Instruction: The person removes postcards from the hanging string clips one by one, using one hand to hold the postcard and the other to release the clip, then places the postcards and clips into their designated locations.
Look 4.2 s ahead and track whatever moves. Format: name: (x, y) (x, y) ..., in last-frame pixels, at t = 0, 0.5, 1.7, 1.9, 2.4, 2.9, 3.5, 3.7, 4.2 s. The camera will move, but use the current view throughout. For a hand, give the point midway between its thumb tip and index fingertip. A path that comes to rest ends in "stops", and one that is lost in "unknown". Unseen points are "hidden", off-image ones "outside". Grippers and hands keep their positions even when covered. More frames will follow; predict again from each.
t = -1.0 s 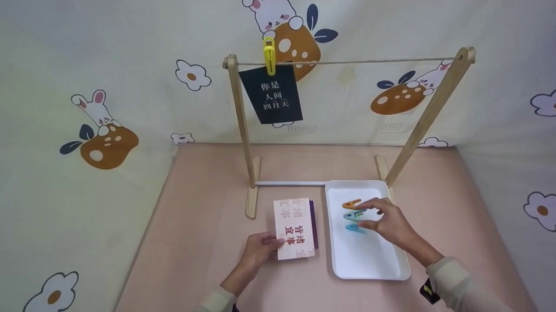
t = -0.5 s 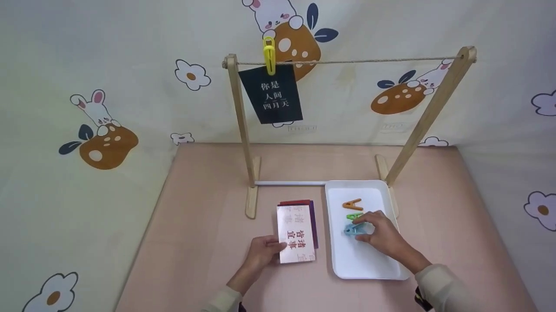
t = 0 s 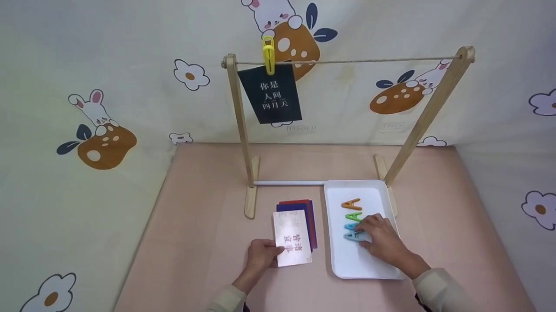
left hand: (278, 250) (277, 244) (266, 229) (266, 218) (263, 184) (266, 143) (264, 116) (266, 113) (266, 121)
right hand: (354, 241) (355, 243) (345, 228) (342, 215) (323, 186) (301, 149) (280, 88) (276, 76) (265, 40)

